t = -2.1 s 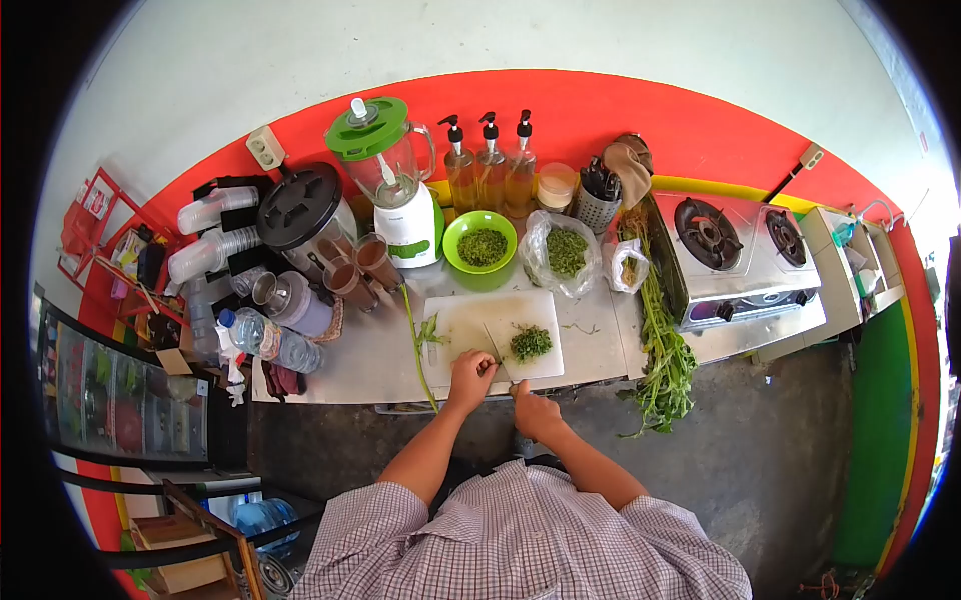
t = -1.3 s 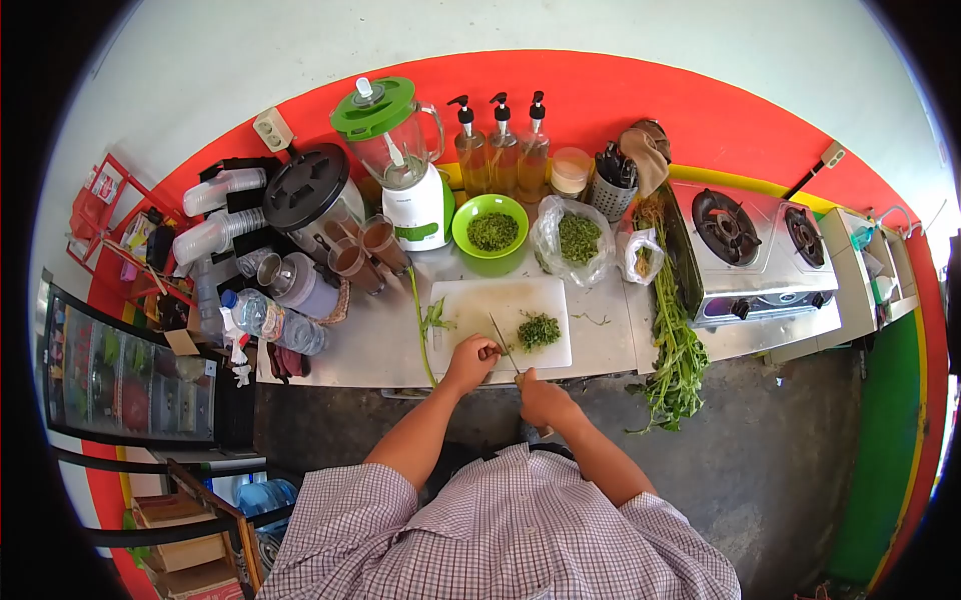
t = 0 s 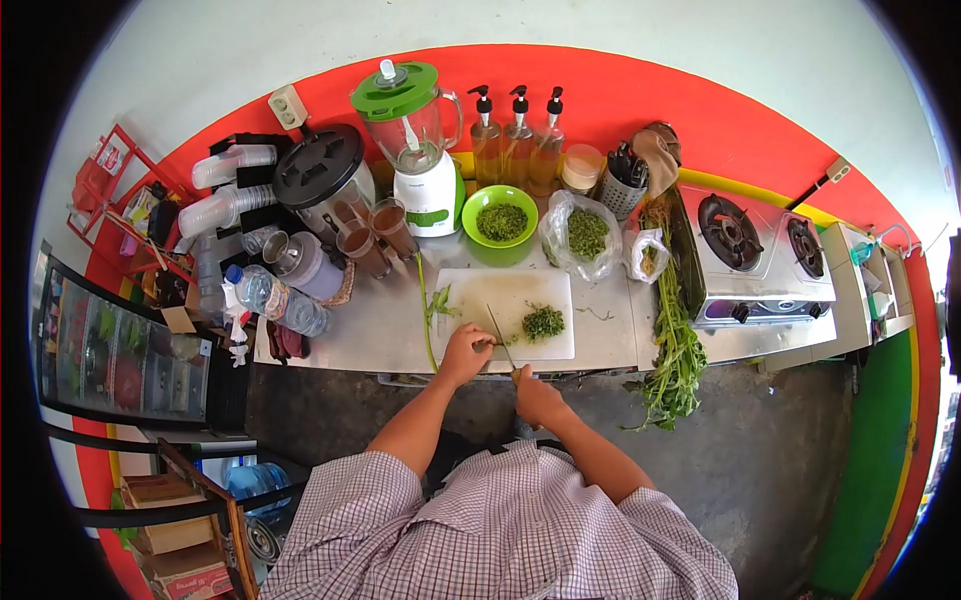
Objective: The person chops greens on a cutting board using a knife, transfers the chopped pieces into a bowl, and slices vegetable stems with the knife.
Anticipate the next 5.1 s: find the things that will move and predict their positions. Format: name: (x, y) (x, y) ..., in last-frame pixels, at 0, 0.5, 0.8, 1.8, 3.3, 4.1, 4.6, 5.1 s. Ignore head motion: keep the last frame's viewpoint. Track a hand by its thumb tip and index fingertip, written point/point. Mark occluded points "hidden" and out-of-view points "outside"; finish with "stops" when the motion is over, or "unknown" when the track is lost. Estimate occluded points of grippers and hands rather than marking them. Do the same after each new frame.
kitchen knife with wooden handle: (505, 343) (504, 344) (501, 343) (500, 346) (531, 337) (528, 325) (523, 331) (514, 344)
leafy green sprig: (443, 306) (443, 306) (443, 306) (443, 306) (443, 306) (489, 312) (495, 330) (490, 321)
left hand: (491, 347)/(493, 342) (492, 348)/(492, 342) (493, 348)/(490, 342) (481, 341)/(473, 341) (427, 314)/(424, 310) (479, 320)/(480, 306) (483, 318)/(488, 313) (483, 308)/(482, 300)
right hand: (522, 401)/(531, 376) (521, 402)/(531, 375) (519, 401)/(530, 371) (517, 402)/(528, 377) (530, 386)/(548, 373) (531, 364)/(545, 362) (537, 369)/(549, 360) (530, 380)/(541, 377)

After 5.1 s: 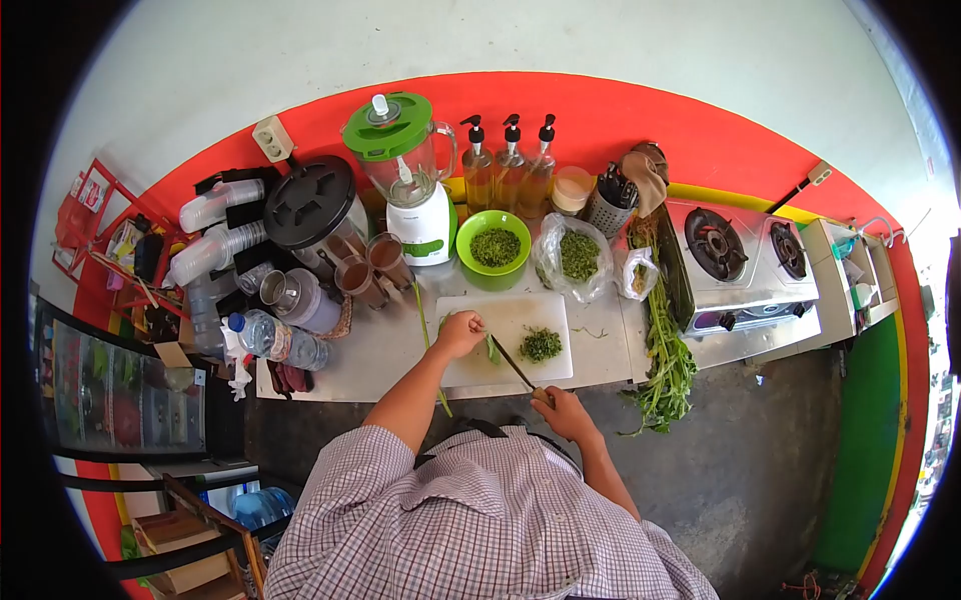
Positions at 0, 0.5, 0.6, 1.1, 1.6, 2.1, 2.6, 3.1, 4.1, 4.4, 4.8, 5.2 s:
kitchen knife with wooden handle: (517, 369) (508, 371) (509, 372) (500, 362) (497, 358) (500, 362) (509, 358) (536, 361) (524, 373) (520, 373) (515, 369) (513, 355)
left hand: (482, 334)/(481, 327) (482, 337)/(480, 328) (482, 337)/(480, 326) (479, 338)/(475, 324) (475, 348)/(474, 336) (467, 361)/(467, 354) (473, 354)/(472, 344) (497, 364)/(501, 359) (501, 386)/(501, 359) unknown
right hand: (534, 403)/(544, 397) (523, 404)/(538, 402) (519, 406)/(536, 403) (507, 393)/(524, 391) (502, 386)/(518, 382) (506, 398)/(524, 391) (517, 397)/(532, 390) (541, 399)/(555, 399) (541, 415)/(551, 405) (535, 415)/(541, 408) (527, 416)/(537, 405) (522, 401)/(538, 386)

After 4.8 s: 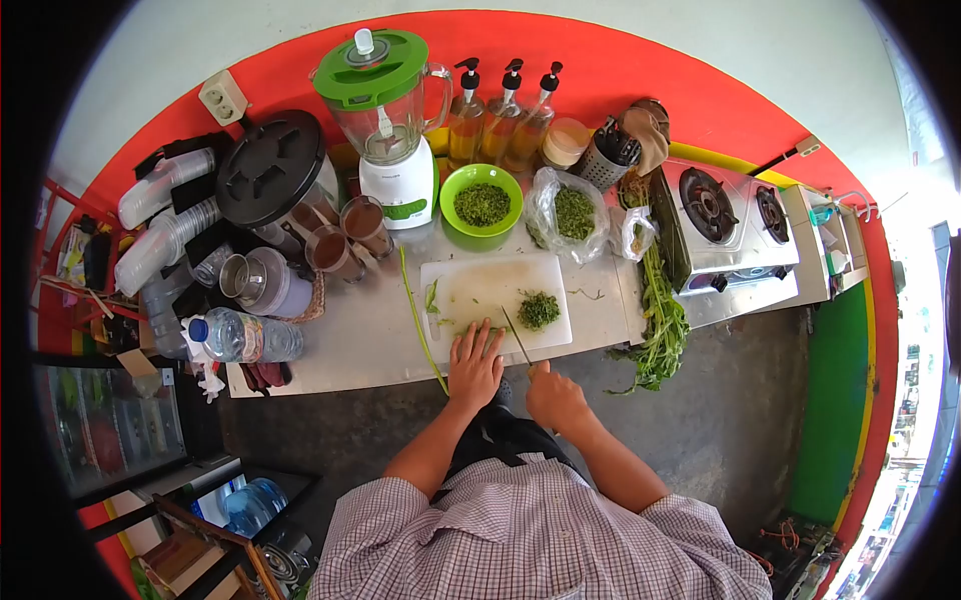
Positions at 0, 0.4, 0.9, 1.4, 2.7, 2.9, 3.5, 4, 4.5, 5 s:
kitchen knife with wooden handle: (520, 342) (510, 324) (509, 324) (508, 320) (507, 329) (506, 329) (505, 330) (502, 325) (498, 320) (500, 328)
right hand: (537, 392)/(545, 379) (524, 372)/(538, 355) (529, 379)/(539, 355) (529, 373)/(537, 348) (526, 384)/(533, 356) (526, 384)/(532, 360) (522, 384)/(531, 358) (521, 380)/(529, 361) (521, 373)/(528, 344) (522, 375)/(528, 356)

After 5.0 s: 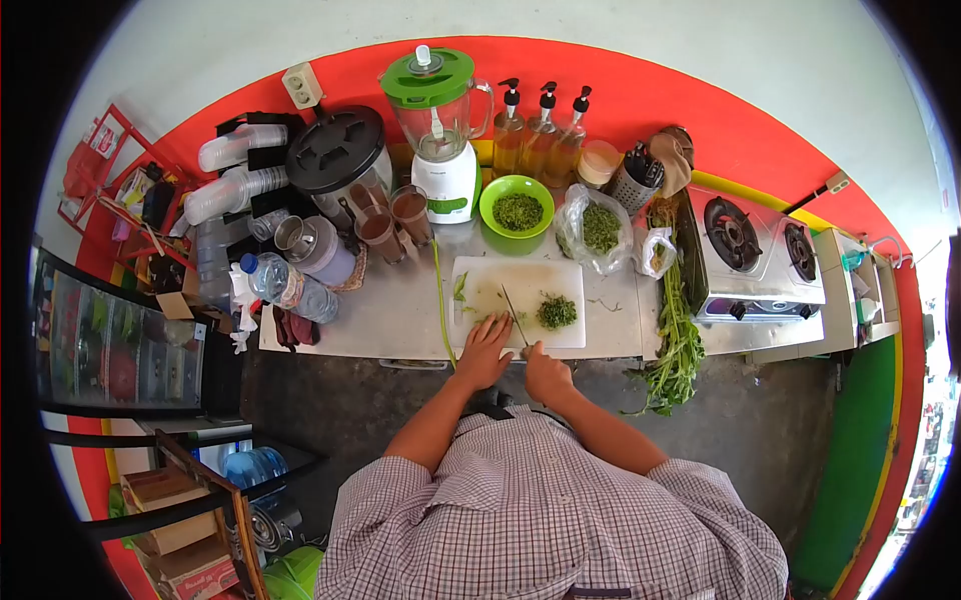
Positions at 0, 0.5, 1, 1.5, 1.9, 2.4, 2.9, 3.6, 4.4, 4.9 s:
kitchen knife with wooden handle: (518, 322) (516, 321) (539, 312) (534, 321) (536, 323) (528, 319) (526, 327) (519, 328) stops
left hand: (510, 353)/(509, 318) (514, 364)/(510, 319) (519, 355)/(513, 309) (510, 356)/(508, 314) (508, 365)/(506, 321) (501, 366)/(501, 321) (510, 368)/(507, 320) (496, 369)/(502, 323) unknown
right hand: (532, 369)/(541, 353) (531, 371)/(539, 358) (547, 362)/(560, 349) (538, 365)/(555, 357) (537, 366)/(554, 357) (531, 363)/(547, 355) (531, 371)/(547, 364) (522, 374)/(539, 363) stops

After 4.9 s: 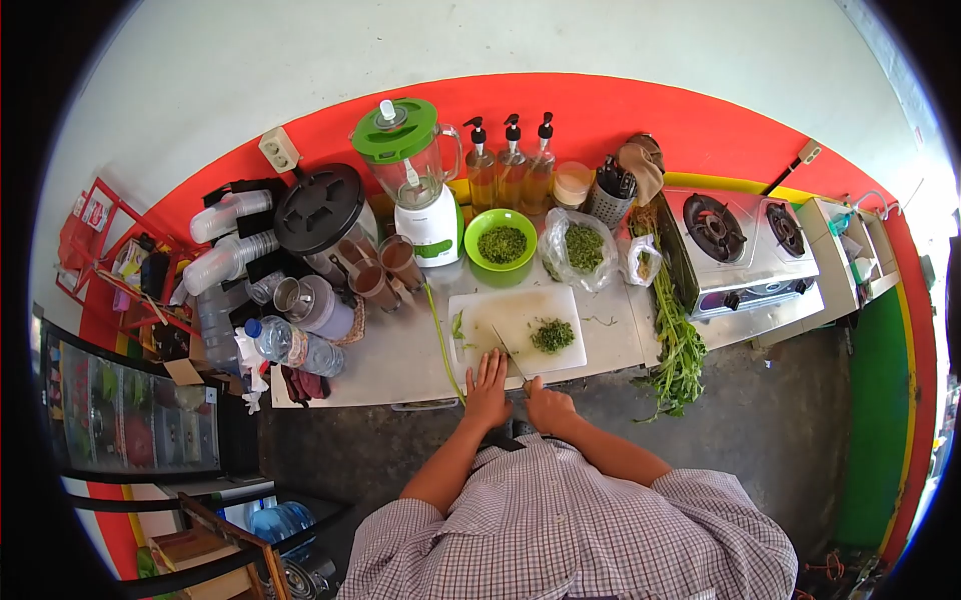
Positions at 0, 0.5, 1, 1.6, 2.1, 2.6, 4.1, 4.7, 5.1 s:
kitchen knife with wooden handle: (514, 360) (511, 357) (510, 359) (510, 359) (528, 356) (537, 350) (527, 351) stops
left hand: (507, 402)/(502, 356) (507, 401)/(501, 355) (508, 399)/(497, 351) (474, 352)/(470, 338) (519, 351)/(518, 348) stops
right hand: (524, 402)/(539, 387) (523, 399)/(539, 379) (525, 402)/(536, 389) (524, 403)/(538, 385) (536, 401)/(552, 391) (545, 390)/(560, 382) (536, 396)/(551, 383) (543, 400)/(550, 377) (545, 395)/(550, 372)

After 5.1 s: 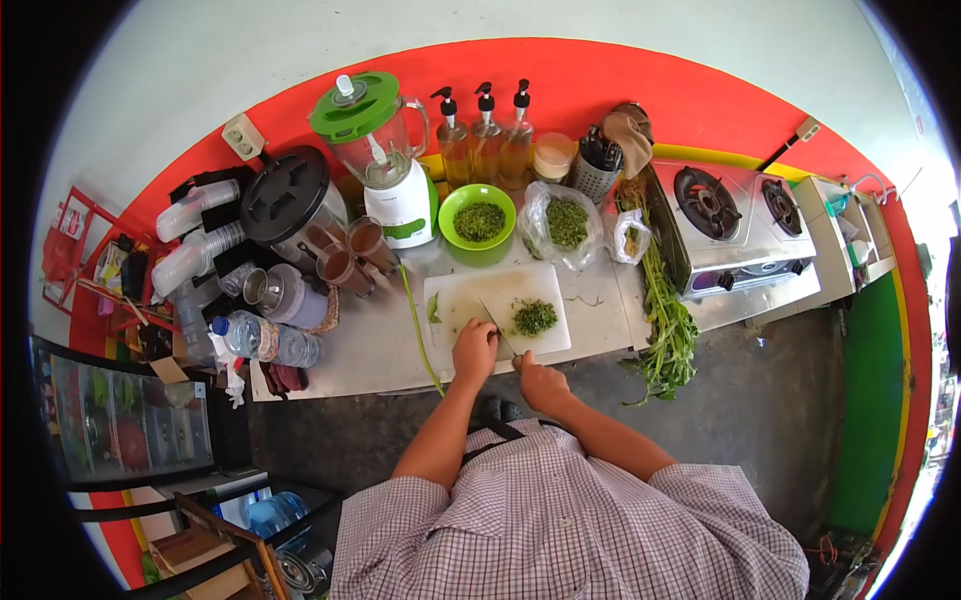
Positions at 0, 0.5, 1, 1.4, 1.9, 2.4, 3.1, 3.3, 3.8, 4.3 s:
leafy green sprig: (494, 333) (495, 338) (496, 340) (480, 347) (475, 349) (467, 343) (481, 344) stops
left hand: (495, 337)/(494, 333) (495, 340)/(493, 337) (494, 343)/(493, 338) (474, 347)/(475, 342) (473, 356)/(469, 346) (458, 342)/(450, 334) (479, 344)/(479, 339) stops
right hand: (527, 382)/(532, 356) (523, 390)/(533, 370) (525, 386)/(533, 363) (518, 389)/(534, 366) (521, 391)/(535, 369) (529, 390)/(538, 370) (507, 397)/(519, 379) (510, 399)/(521, 375) (508, 394)/(518, 367) (510, 388)/(517, 365)

